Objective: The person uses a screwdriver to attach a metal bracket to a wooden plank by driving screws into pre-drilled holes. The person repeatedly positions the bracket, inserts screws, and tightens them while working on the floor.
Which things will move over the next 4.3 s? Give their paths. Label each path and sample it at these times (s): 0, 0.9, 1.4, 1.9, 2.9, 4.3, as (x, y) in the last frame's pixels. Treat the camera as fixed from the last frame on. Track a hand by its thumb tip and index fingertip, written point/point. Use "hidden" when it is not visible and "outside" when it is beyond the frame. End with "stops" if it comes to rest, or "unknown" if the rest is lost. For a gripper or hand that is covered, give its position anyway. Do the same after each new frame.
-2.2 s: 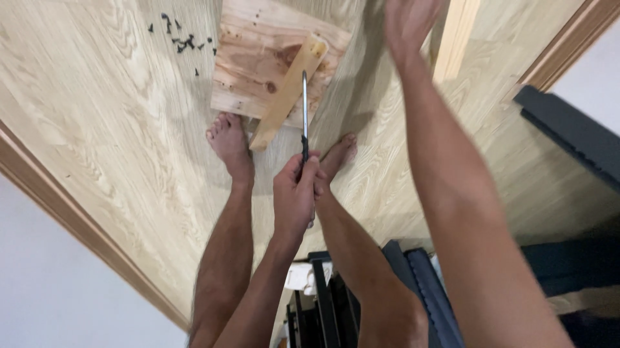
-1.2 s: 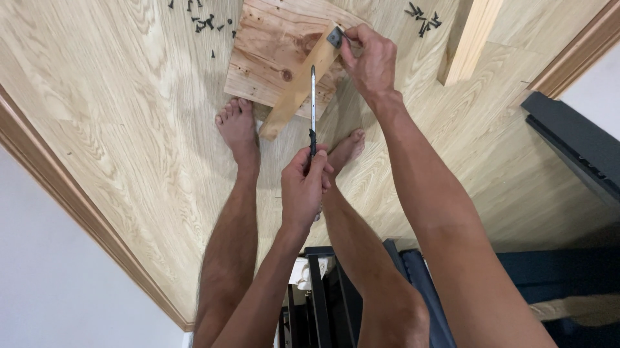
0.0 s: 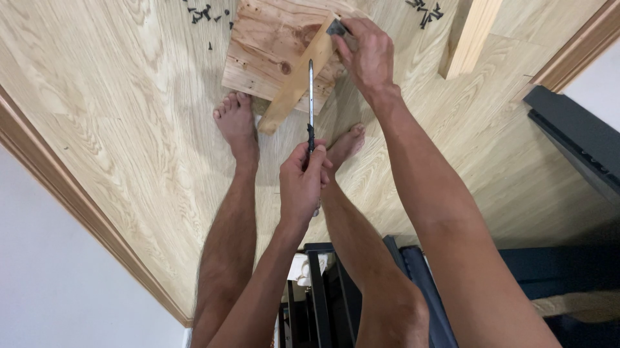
right hand: (337, 38)/(344, 21) (341, 47)/(370, 11) (328, 33)/(351, 21) (335, 34)/(347, 16) (341, 26)/(344, 16) (364, 39)/(376, 30)

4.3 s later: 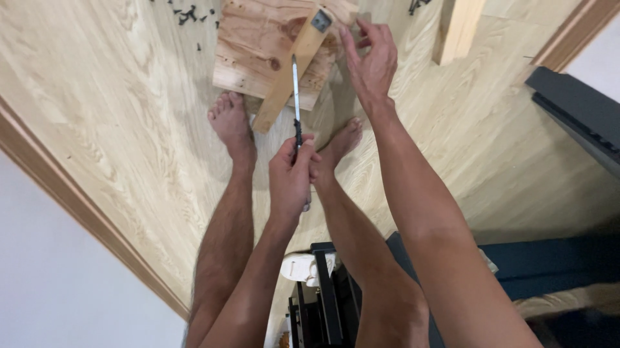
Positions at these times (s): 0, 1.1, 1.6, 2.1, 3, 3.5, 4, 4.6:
screwdriver with red handle: (298, 130) (298, 129) (299, 129) (301, 130) (300, 127) (319, 134) stops
black screw: hidden hidden hidden hidden (405, 4) (353, 52) (340, 57) (344, 56)
left hand: (309, 144)/(314, 138) (310, 144)/(314, 139) (311, 143)/(315, 138) (312, 144)/(315, 140) (311, 141)/(315, 137) (320, 144)/(326, 163) (321, 146)/(326, 159) (322, 146)/(326, 157)

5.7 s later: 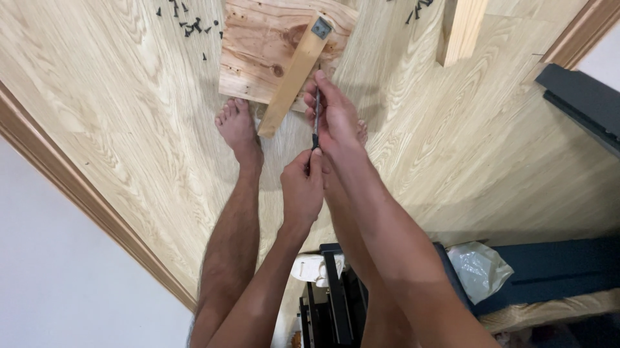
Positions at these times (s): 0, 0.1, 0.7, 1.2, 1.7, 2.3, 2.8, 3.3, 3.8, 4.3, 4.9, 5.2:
screwdriver with red handle: (316, 142) (314, 143) (344, 185) (356, 187) (369, 204) (364, 127) (357, 100) (355, 96) (351, 94) (351, 85) (346, 89) (343, 84)
small metal bracket: (322, 28) (322, 28) (322, 28) (322, 28) (322, 28) (322, 28) (322, 28) (322, 28) (322, 28) (320, 34) (322, 44) (322, 39)
narrow wooden plank: (294, 76) (294, 76) (294, 76) (294, 76) (294, 76) (294, 76) (294, 76) (294, 76) (294, 76) (294, 76) (284, 101) (282, 98)
black screw: (320, 67) (319, 69) (322, 99) (328, 120) (332, 140) (318, 67) (325, 47) (324, 41) (325, 43) (324, 42) (319, 51) (315, 48)
left hand: (319, 151)/(327, 165) (317, 152)/(325, 170) (305, 124)/(310, 123) (330, 146)/(333, 152) (337, 145)/(338, 150) (315, 69)/(322, 74) (320, 50)/(331, 53) (322, 46)/(332, 47) (322, 46)/(334, 47) (319, 40)/(328, 43) (325, 62)/(310, 43) (325, 55)/(318, 38)
right hand: (321, 78)/(314, 79) (320, 77)/(314, 81) (326, 108)/(321, 108) (349, 170)/(345, 153) (348, 173)/(363, 169) (373, 161)/(381, 138) (360, 134)/(365, 111) (357, 130)/(362, 107) (351, 130)/(356, 103) (357, 119)/(359, 99) (349, 106)/(355, 102) (348, 103)/(355, 100)

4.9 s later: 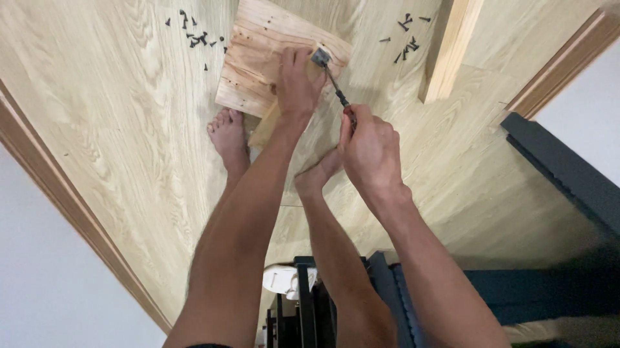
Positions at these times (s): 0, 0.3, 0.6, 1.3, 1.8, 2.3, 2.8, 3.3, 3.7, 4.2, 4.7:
screwdriver with red handle: (343, 100) (342, 95) (341, 95) (344, 92) (345, 94) (349, 94) (351, 91) (345, 89) (351, 86) (348, 88) (345, 92)
left hand: (320, 74)/(309, 55) (321, 68)/(316, 52) (322, 65)/(317, 56) (323, 61)/(318, 54) (324, 50)/(320, 46) (325, 52)/(318, 52) (325, 53)/(321, 51) (325, 50)/(328, 44) (321, 45)/(321, 50) (322, 44)/(323, 47) (325, 45)/(327, 49)
right hand: (344, 115)/(349, 113) (344, 112)/(350, 111) (347, 107)/(351, 109) (361, 126)/(361, 102) (344, 109)/(351, 109) (351, 121)/(360, 90) (364, 105)/(367, 100) (364, 127)/(358, 95) (360, 98)/(359, 101) (347, 104)/(357, 89) (350, 110)/(358, 103)

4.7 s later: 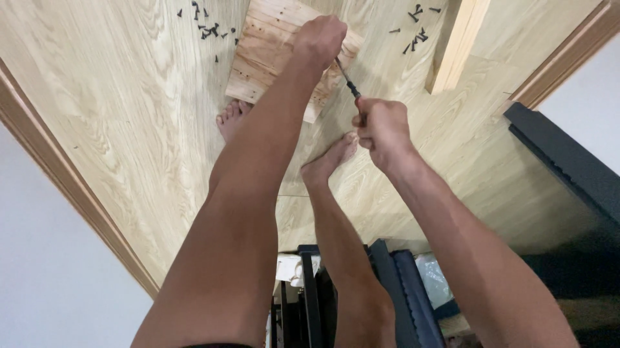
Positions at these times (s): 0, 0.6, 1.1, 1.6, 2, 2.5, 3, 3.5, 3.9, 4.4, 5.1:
screwdriver with red handle: (353, 89) (345, 88) (356, 82) (357, 83) (346, 87) (358, 79) (353, 83) (352, 73) (343, 80) (344, 81) (349, 80)
left hand: (330, 40)/(332, 43) (329, 41)/(332, 43) (330, 38)/(331, 39) (328, 36)/(330, 37) (329, 39)/(329, 37) (326, 35)/(329, 35) (330, 35)/(333, 36) (327, 40)/(331, 38) (332, 40)/(332, 39) (316, 46)/(335, 30) (325, 43)/(328, 43)
right hand: (357, 108)/(366, 100) (352, 131)/(353, 105) (363, 97)/(375, 72) (362, 101)/(368, 92) (357, 127)/(351, 93) (363, 92)/(371, 75) (361, 89)/(362, 84) (366, 77)/(362, 70) (350, 93)/(344, 79) (354, 95)/(346, 81) (342, 91)/(360, 63)

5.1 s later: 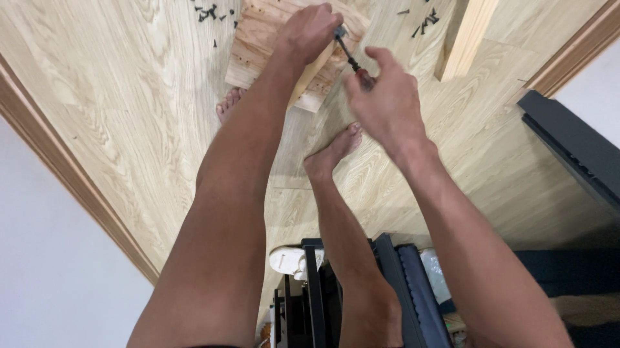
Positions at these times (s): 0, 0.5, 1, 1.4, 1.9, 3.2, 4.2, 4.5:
screwdriver with red handle: (354, 64) (355, 70) (352, 67) (353, 70) (359, 75) (358, 74) (348, 67) (347, 65)
right hand: (346, 76)/(366, 46) (356, 92)/(365, 85) (361, 81)/(365, 70) (362, 105)/(360, 75) (377, 86)/(370, 88) (374, 84)/(368, 77) (350, 71)/(354, 60) (347, 97)/(350, 79)

